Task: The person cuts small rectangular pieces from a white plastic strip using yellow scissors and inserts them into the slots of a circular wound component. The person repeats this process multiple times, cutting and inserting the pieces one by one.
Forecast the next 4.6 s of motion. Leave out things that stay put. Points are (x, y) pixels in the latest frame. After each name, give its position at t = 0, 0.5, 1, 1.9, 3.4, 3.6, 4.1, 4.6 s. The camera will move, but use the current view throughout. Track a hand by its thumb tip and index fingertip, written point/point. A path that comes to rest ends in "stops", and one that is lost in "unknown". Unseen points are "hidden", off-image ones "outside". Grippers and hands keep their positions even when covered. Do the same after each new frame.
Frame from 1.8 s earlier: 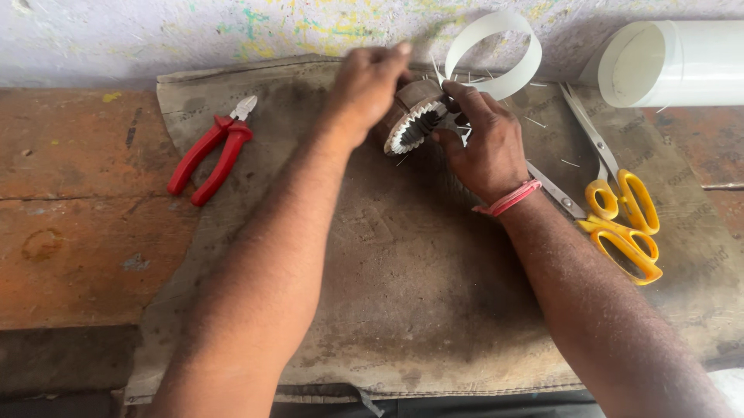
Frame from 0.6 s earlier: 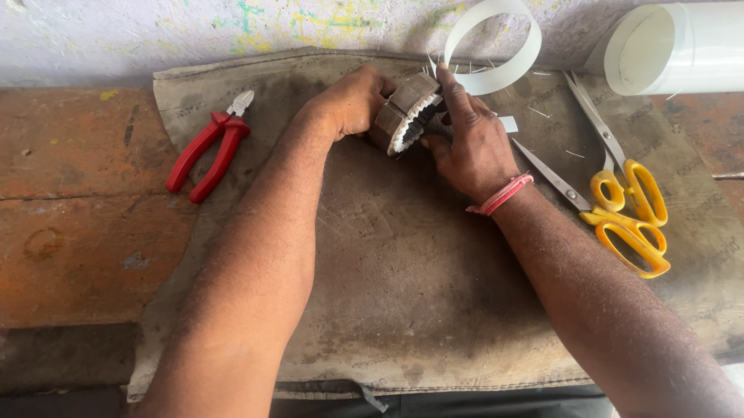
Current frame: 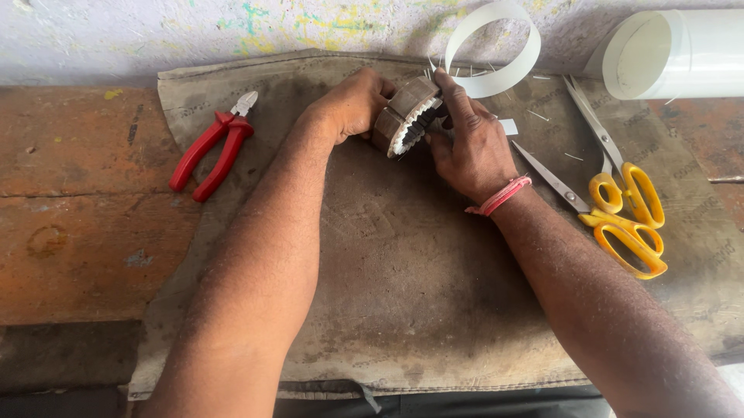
round metal motor stator with white slot liners: (407, 117) (406, 117) (406, 119) (423, 110) (404, 113) (404, 112) (411, 111) (418, 109)
small rectangular white plastic piece: hidden hidden hidden hidden (478, 155) (471, 152) (467, 180) (462, 186)
left hand: (401, 118)/(401, 111) (395, 116)/(404, 103) (396, 117)/(405, 107) (429, 92)/(426, 56) (422, 79)/(415, 71) (425, 78)/(416, 70) (432, 85)/(421, 72) (436, 92)/(421, 74)
right hand: (432, 138)/(441, 70) (430, 141)/(440, 72) (427, 138)/(441, 87) (474, 105)/(478, 58) (478, 157)/(471, 127) (476, 149)/(474, 137) (472, 170)/(467, 163) (466, 184)/(467, 166)

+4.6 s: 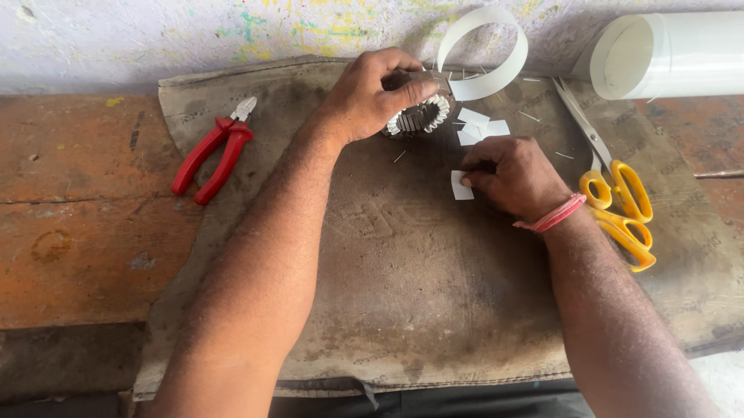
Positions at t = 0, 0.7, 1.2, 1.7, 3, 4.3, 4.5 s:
yellow scissors with pointed blades: (616, 232) (616, 232) (616, 232) (616, 232) (616, 232) (616, 232) (578, 189)
small rectangular white plastic piece: (462, 185) (463, 190) (462, 189) (461, 195) stops
left hand: (434, 92)/(419, 73) (451, 180)/(451, 163) (447, 178)/(448, 169) (447, 182)/(449, 173) (450, 191)/(445, 194) (445, 206)/(451, 197) (451, 204)/(451, 197)
right hand: (465, 183)/(465, 165) (467, 183)/(460, 166) (467, 182)/(463, 168) (466, 187)/(466, 177) (468, 201)/(471, 192) (568, 133)/(579, 123) (541, 181)/(547, 167)

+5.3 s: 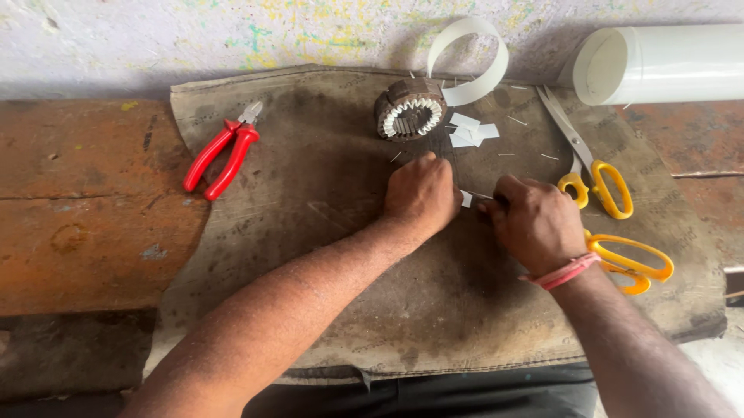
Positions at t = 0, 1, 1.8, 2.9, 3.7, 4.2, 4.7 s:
yellow scissors with pointed blades: (585, 244) (565, 218) (553, 208) (543, 220) (548, 227) (550, 228) (554, 225)
small rectangular white plastic piece: (466, 200) (458, 195) (455, 196) (448, 192) (452, 194) stops
left hand: (443, 185)/(437, 185) (444, 223)/(436, 214) (443, 224)/(433, 215) (436, 188)/(453, 154) (422, 201)/(443, 178) (426, 200)/(444, 180) (445, 193)/(457, 168)
right hand: (488, 200)/(503, 199) (470, 191)/(486, 190) (463, 189)/(474, 186) (478, 214)/(453, 189) (475, 226)/(454, 201) (476, 228)/(455, 209) (487, 220)/(470, 205)

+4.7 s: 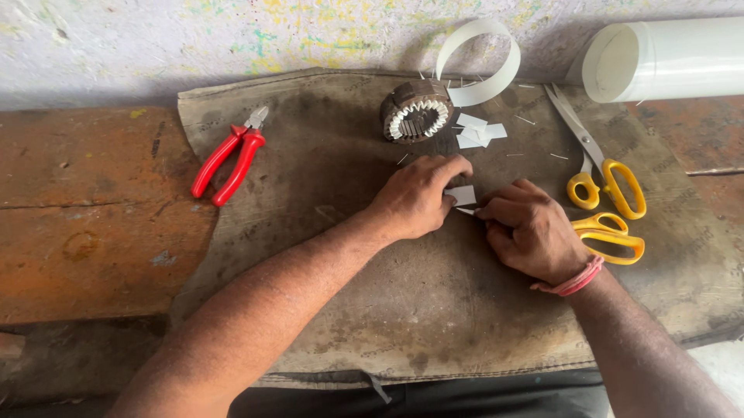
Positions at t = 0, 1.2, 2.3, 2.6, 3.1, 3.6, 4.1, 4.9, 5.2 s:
round metal motor stator with white slot liners: (417, 111) (417, 111) (409, 95) stops
yellow scissors with pointed blades: (566, 232) (543, 197) stops
yellow scissors with long broad blades: (598, 159) (598, 159) (598, 159) (598, 159) (598, 159) (598, 159) (598, 159) (601, 181) (562, 180)
small rectangular white plastic piece: (460, 195) (397, 115) (399, 119) (400, 120) (398, 121) hidden hidden (422, 157) (429, 136)
left hand: (452, 199)/(465, 173) (382, 117)/(377, 103) (383, 122)/(381, 111) (383, 122)/(381, 113) (384, 122)/(382, 114) (385, 122)/(382, 117) (412, 161)/(423, 122) (428, 159)/(426, 162) (432, 138)/(433, 144)
right hand: (496, 226)/(478, 212) (410, 140)/(400, 128) (410, 141)/(405, 108) (409, 142)/(405, 111) (405, 144)/(402, 116) (408, 138)/(404, 127) (428, 141)/(427, 134) (615, 198)/(620, 176) (609, 230)/(583, 161)

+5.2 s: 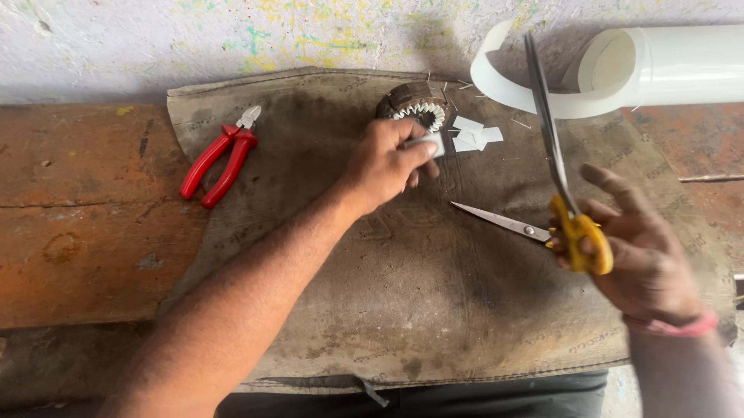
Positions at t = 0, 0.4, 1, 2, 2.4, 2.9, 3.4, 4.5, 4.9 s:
yellow scissors with long broad blades: (561, 189) (492, 171) (476, 173) (474, 175) (474, 177) (485, 170) (589, 156) (587, 167) (587, 167)
small rectangular white plastic piece: (429, 145) (453, 55) (436, 62) (432, 61) (429, 62) (432, 57) (473, 107) (460, 228) (459, 229)
left hand: (432, 147)/(433, 153) (454, 51)/(451, 68) (444, 60)/(444, 74) (443, 59)/(447, 73) (442, 62)/(444, 76) (437, 57)/(438, 70) (474, 106)/(476, 100) (449, 219)/(446, 207) (447, 221)/(446, 211)
right hand: (612, 244)/(585, 173) (517, 224)/(489, 170) (493, 232)/(479, 175) (490, 233)/(479, 180) (488, 231)/(478, 179) (495, 218)/(495, 180) (580, 177)/(594, 169) (464, 229)/(459, 207) (462, 230)/(461, 215)

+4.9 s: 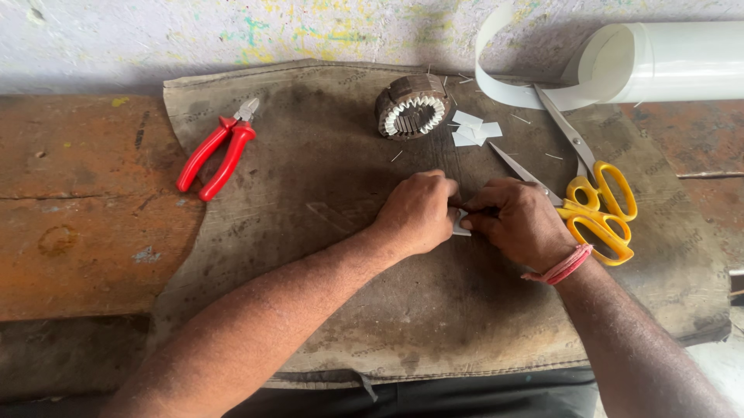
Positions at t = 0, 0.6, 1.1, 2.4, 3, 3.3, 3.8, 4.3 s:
yellow scissors with pointed blades: (570, 210) (570, 210) (570, 210) hidden (602, 239) (596, 233) (603, 260) (581, 252)
small rectangular white plastic piece: (460, 223) (459, 225) (460, 226) (468, 220) (473, 217) (470, 215) (472, 215) (466, 201)
left hand: (449, 215)/(447, 205) (442, 216)/(445, 213) (446, 216)/(444, 218) (470, 232)/(449, 217) (452, 238)/(442, 233) (453, 236)/(445, 228) (452, 238)/(445, 230) (472, 242)/(453, 202)
right hand: (464, 224)/(463, 209) (465, 222)/(463, 213) (470, 224)/(465, 218) (533, 193)/(519, 184) (492, 212)/(503, 210) (483, 212)/(495, 212) (493, 209)/(500, 210) (484, 228)/(479, 203)

